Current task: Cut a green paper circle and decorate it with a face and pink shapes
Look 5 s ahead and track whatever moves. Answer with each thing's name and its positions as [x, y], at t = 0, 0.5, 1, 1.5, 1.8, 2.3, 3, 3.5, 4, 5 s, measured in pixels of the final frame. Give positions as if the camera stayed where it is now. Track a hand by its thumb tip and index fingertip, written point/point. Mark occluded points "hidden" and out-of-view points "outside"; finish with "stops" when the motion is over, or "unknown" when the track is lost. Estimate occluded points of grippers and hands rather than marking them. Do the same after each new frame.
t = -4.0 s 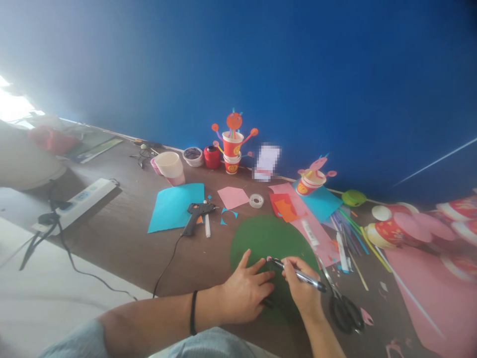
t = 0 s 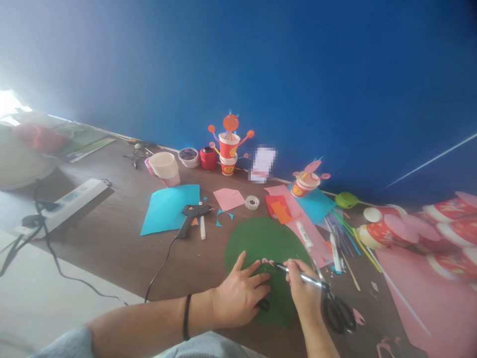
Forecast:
right hand: [290, 259]/[285, 269] [289, 260]/[285, 269] [289, 261]/[285, 269] [289, 260]/[285, 270] [288, 262]/[285, 269] [284, 270]/[282, 270] [286, 267]/[281, 266] stops

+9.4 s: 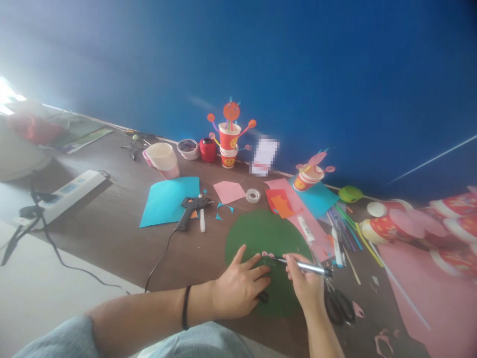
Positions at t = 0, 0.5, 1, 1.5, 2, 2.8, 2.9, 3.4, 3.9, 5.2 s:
silver and black marker pen: [303, 266] [300, 265] [308, 269] [293, 265] [293, 267] [311, 268] [311, 268] [315, 272] [301, 245] [292, 249]
left hand: [260, 296]/[272, 283] [260, 297]/[271, 283] [260, 296]/[271, 283] [260, 295]/[270, 284] [260, 296]/[270, 284] [260, 298]/[273, 279] [259, 298]/[273, 279] [258, 296]/[271, 284] [273, 296]/[275, 286] [265, 293]/[278, 269]
right hand: [288, 256]/[284, 258] [287, 256]/[283, 258] [295, 256]/[293, 255] [279, 258]/[279, 261] [279, 259]/[279, 262] [293, 254]/[295, 250] unknown

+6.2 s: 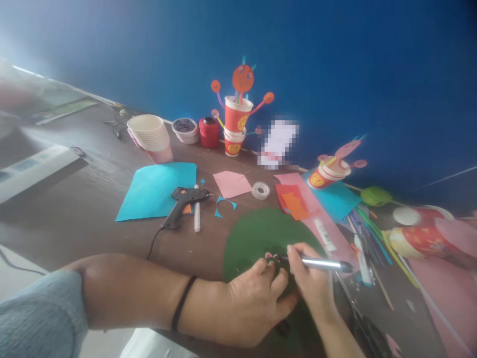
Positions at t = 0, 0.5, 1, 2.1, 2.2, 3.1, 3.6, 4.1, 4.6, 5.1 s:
silver and black marker pen: [314, 263] [315, 263] [315, 263] [314, 262] [315, 263] [314, 263] [316, 265] [317, 264] [333, 267] [314, 263]
right hand: [290, 246]/[291, 258] [292, 248]/[294, 262] [292, 247]/[294, 261] [292, 247]/[293, 260] [292, 247]/[293, 260] [292, 248]/[292, 260] [294, 249]/[295, 263] [294, 248]/[295, 261] [307, 246]/[305, 256] [295, 249]/[289, 260]

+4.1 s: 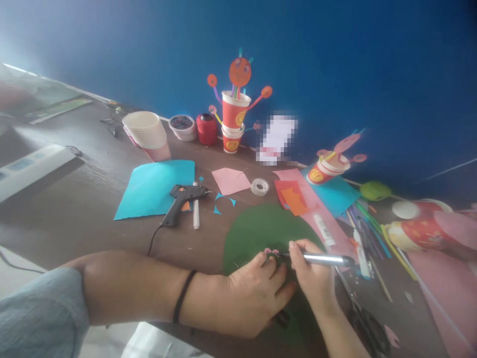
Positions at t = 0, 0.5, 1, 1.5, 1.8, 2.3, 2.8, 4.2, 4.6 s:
silver and black marker pen: [315, 259] [331, 261] [312, 258] [308, 258] [307, 259] [308, 260] [309, 259] [308, 259] [316, 258]
right hand: [293, 243]/[294, 256] [306, 241]/[303, 251] [294, 244]/[287, 255] [289, 243]/[283, 253] [288, 244]/[282, 254] [289, 245]/[283, 255] [290, 244]/[284, 254] [290, 244]/[284, 253] [296, 248]/[295, 241]

